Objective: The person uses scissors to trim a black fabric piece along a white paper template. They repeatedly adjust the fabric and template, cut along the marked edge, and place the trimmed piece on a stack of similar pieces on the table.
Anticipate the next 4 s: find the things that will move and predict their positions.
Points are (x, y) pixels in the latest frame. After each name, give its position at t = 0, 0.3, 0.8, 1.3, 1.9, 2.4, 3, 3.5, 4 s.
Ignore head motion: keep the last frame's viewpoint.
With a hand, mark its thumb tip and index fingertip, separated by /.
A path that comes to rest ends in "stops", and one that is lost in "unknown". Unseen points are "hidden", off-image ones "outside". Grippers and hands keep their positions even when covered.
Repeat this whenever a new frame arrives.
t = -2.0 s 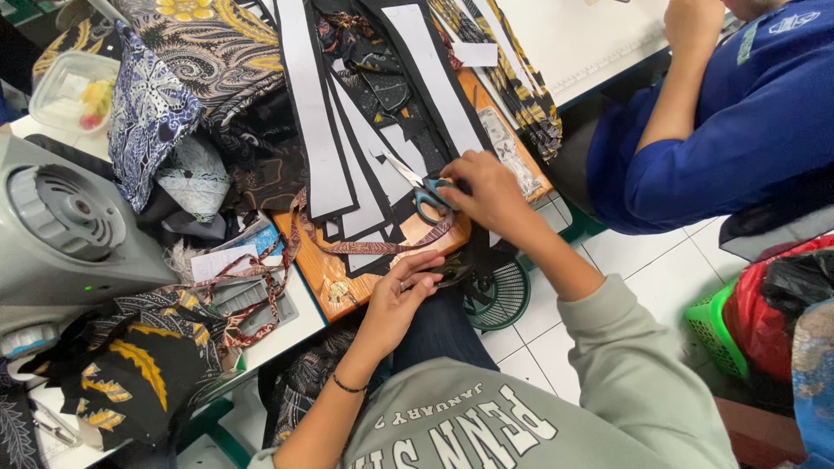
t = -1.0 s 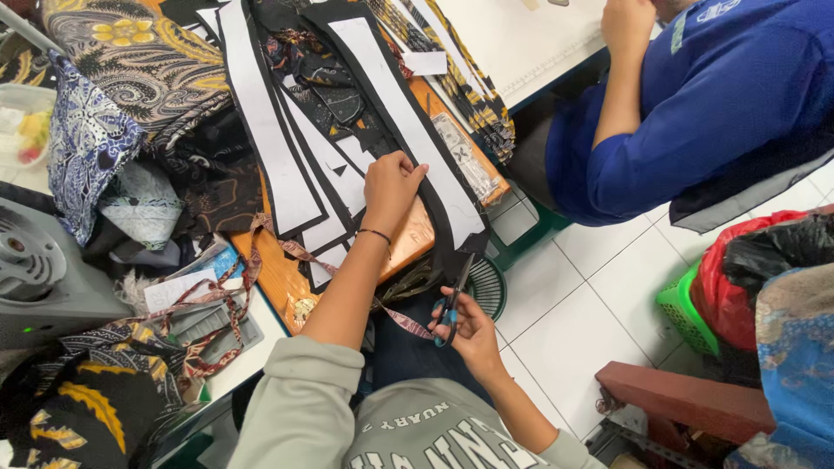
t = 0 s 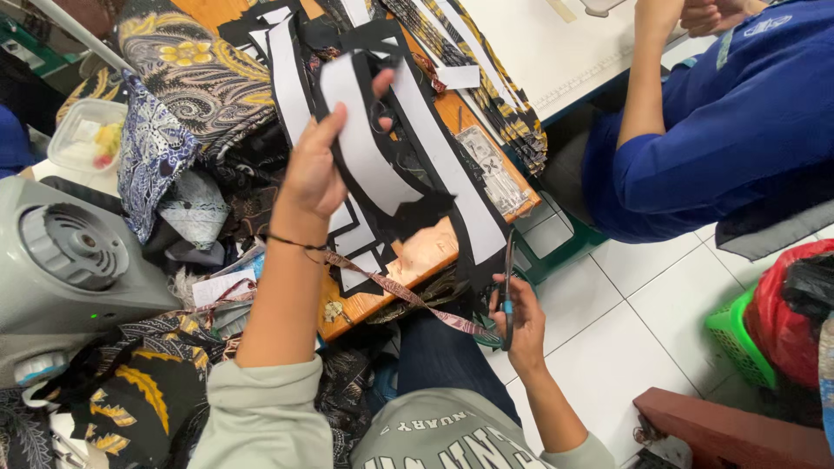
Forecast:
blue-handled scissors: (507, 293) (484, 301) (424, 234) (507, 216) (451, 216) (435, 261) (482, 304) (475, 343) (449, 245)
black fabric piece with white template: (364, 143) (276, 198) (282, 227) (260, 237) (254, 248) (264, 242) (285, 275) (273, 258) (296, 318)
left hand: (339, 100)/(365, 71) (246, 170)/(265, 121) (290, 214)/(307, 182) (278, 236)/(287, 203) (292, 256)/(313, 226) (277, 228)/(293, 194) (239, 193)/(242, 157) (289, 225)/(289, 201) (326, 319)/(321, 270)
right hand: (489, 312)/(497, 279) (462, 319)/(471, 287) (388, 269)/(404, 222) (465, 229)/(490, 206) (422, 236)/(437, 210) (405, 293)/(418, 256) (455, 330)/(464, 301) (458, 360)/(460, 326) (435, 284)/(430, 236)

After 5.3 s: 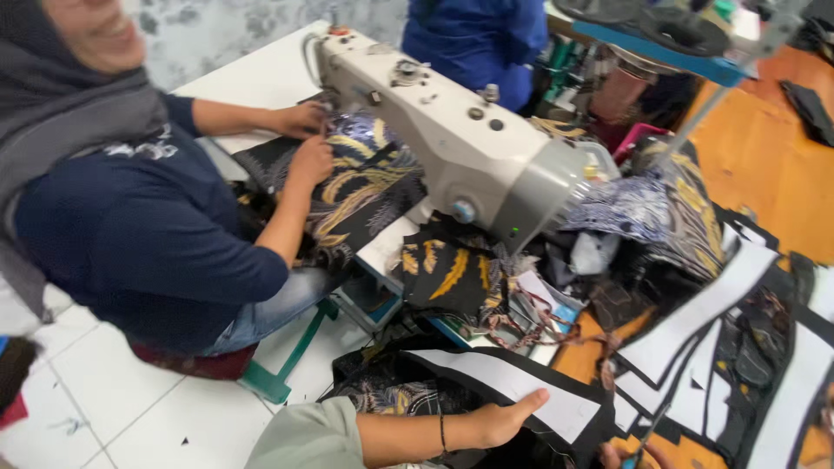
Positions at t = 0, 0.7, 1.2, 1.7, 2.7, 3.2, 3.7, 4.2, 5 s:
blue-handled scissors: (636, 455) (654, 374) (649, 414) (649, 414) (608, 362) outside outside (549, 466) outside
black fabric piece with white template: (508, 388) (445, 374) (429, 391) (466, 383) (494, 348) (511, 343) (511, 347) (501, 364) (503, 361)
left hand: (540, 395)/(540, 411) (471, 376)/(481, 388) (469, 375)/(494, 401) (463, 366)/(485, 350) (495, 348)/(508, 325) (516, 338)/(535, 318) (519, 346)/(541, 343) (516, 384)/(532, 358) (523, 377)/(540, 368)
right hand: (596, 416)/(625, 408) (639, 382)/(663, 366) (485, 426)/(516, 397) outside (592, 377)/(620, 361) outside/(581, 456) outside/(518, 445) outside/(543, 441) outside/(524, 446)

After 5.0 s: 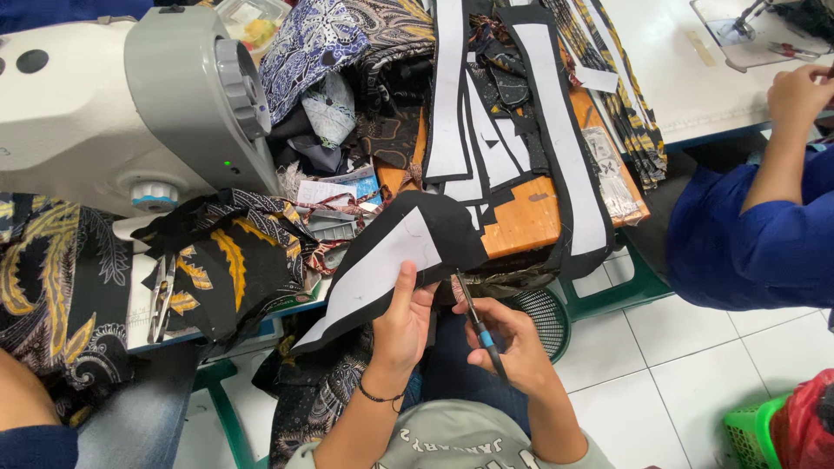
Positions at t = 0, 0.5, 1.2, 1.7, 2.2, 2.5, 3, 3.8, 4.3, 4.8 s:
blue-handled scissors: (480, 328) (480, 313) stops
black fabric piece with white template: (380, 270) (387, 278) (392, 277) (397, 277) (399, 276) (398, 278) (398, 280) (400, 287) stops
left hand: (406, 265)/(414, 242) (416, 272)/(430, 249) (417, 275)/(427, 252) (424, 273)/(433, 250) (427, 274)/(437, 251) (427, 276)/(438, 253) (427, 277)/(437, 253) (432, 284)/(444, 263) stops
right hand: (465, 361)/(457, 310) (467, 343)/(460, 296) (464, 339)/(460, 297) (468, 337)/(465, 297) (469, 335)/(470, 298) (466, 333)/(470, 297) (465, 335)/(472, 297) (463, 330)/(468, 297) stops

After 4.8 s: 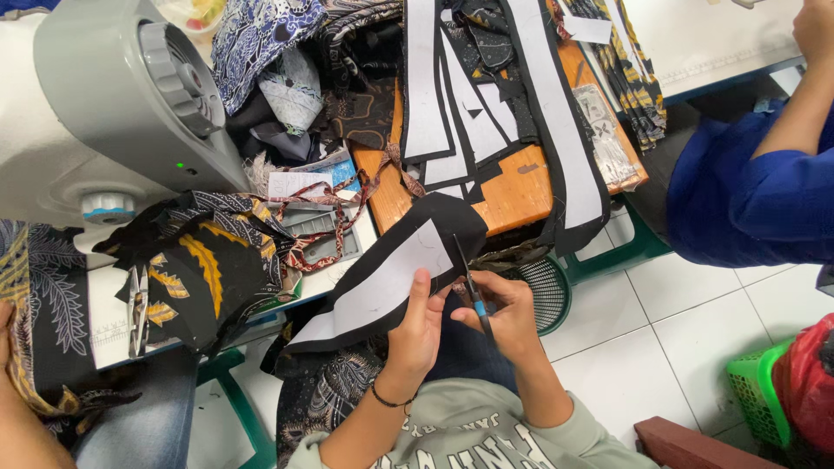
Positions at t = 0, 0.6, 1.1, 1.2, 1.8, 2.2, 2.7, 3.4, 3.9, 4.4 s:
blue-handled scissors: (474, 296) (477, 291) (483, 290) (484, 290) (470, 310) (463, 309) (467, 303) (465, 309) stops
black fabric piece with white template: (384, 280) (385, 284) (388, 293) (389, 294) (379, 288) (371, 283) (376, 292) stops
left hand: (419, 277)/(435, 253) (424, 277)/(444, 266) (433, 283)/(443, 269) (433, 286)/(444, 273) (408, 286)/(429, 264) (395, 279)/(415, 256) (407, 290)/(426, 272) (402, 285)/(416, 265) stops
right hand: (452, 318)/(460, 283) (452, 310)/(458, 279) (459, 308)/(478, 271) (459, 308)/(478, 273) (445, 330)/(458, 293) (439, 334)/(448, 292) (442, 326)/(452, 286) (441, 334)/(448, 292) stops

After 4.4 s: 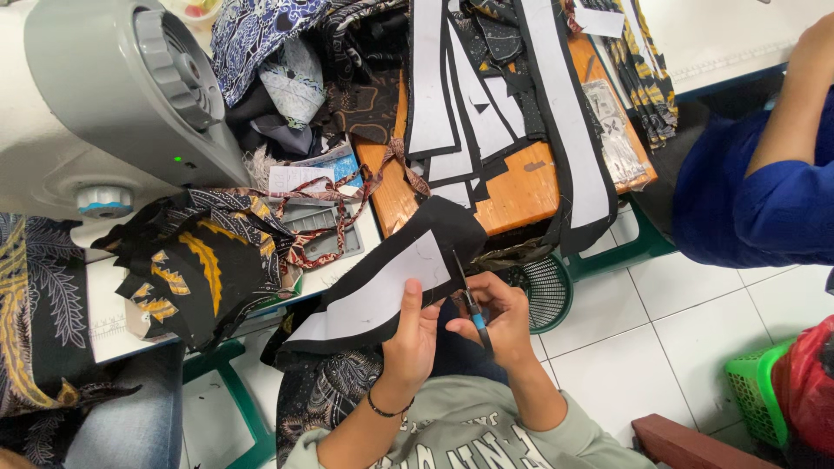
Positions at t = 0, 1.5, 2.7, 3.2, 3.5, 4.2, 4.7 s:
left hand: (410, 286)/(423, 265) (417, 286)/(439, 273) (410, 291)/(415, 269) (406, 293)/(414, 271) (413, 291)/(429, 280) (414, 297)/(416, 269) (416, 294)/(422, 269)
right hand: (445, 326)/(458, 292) (451, 325)/(465, 293) (455, 326)/(468, 290) (450, 322)/(467, 293) (455, 318)/(467, 283) (454, 315)/(469, 281) (455, 306)/(473, 281)

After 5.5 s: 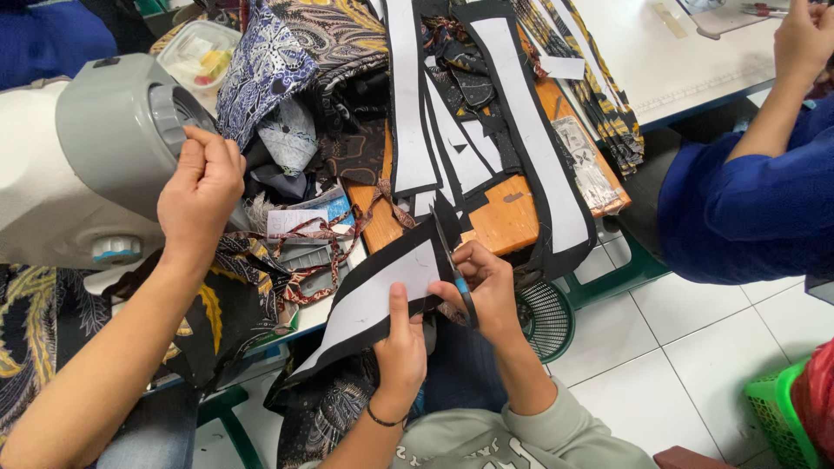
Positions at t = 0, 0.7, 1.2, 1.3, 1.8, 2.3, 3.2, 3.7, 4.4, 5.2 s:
blue-handled scissors: (456, 274) (485, 233) (459, 305) (458, 307) (460, 295) (462, 294) (458, 299) (455, 300) (456, 294) (453, 283)
black fabric piece with white template: (375, 294) (366, 257) (370, 264) (370, 263) (382, 284) (383, 290) (378, 298) stops
left hand: (394, 291)/(400, 274) (374, 252)/(388, 235) (370, 261)/(388, 243) (372, 263)/(388, 244) (393, 277)/(412, 259) (399, 283)/(412, 265) (395, 291)/(405, 273) (390, 291)/(399, 272) stops
right hand: (429, 286)/(450, 270) (469, 246)/(461, 222) (435, 326)/(433, 288) (433, 328)/(432, 290) (435, 313)/(440, 290) (437, 311)/(440, 287) (431, 311)/(435, 285) (424, 311)/(431, 287) (430, 310)/(436, 287) (427, 296)/(431, 273)

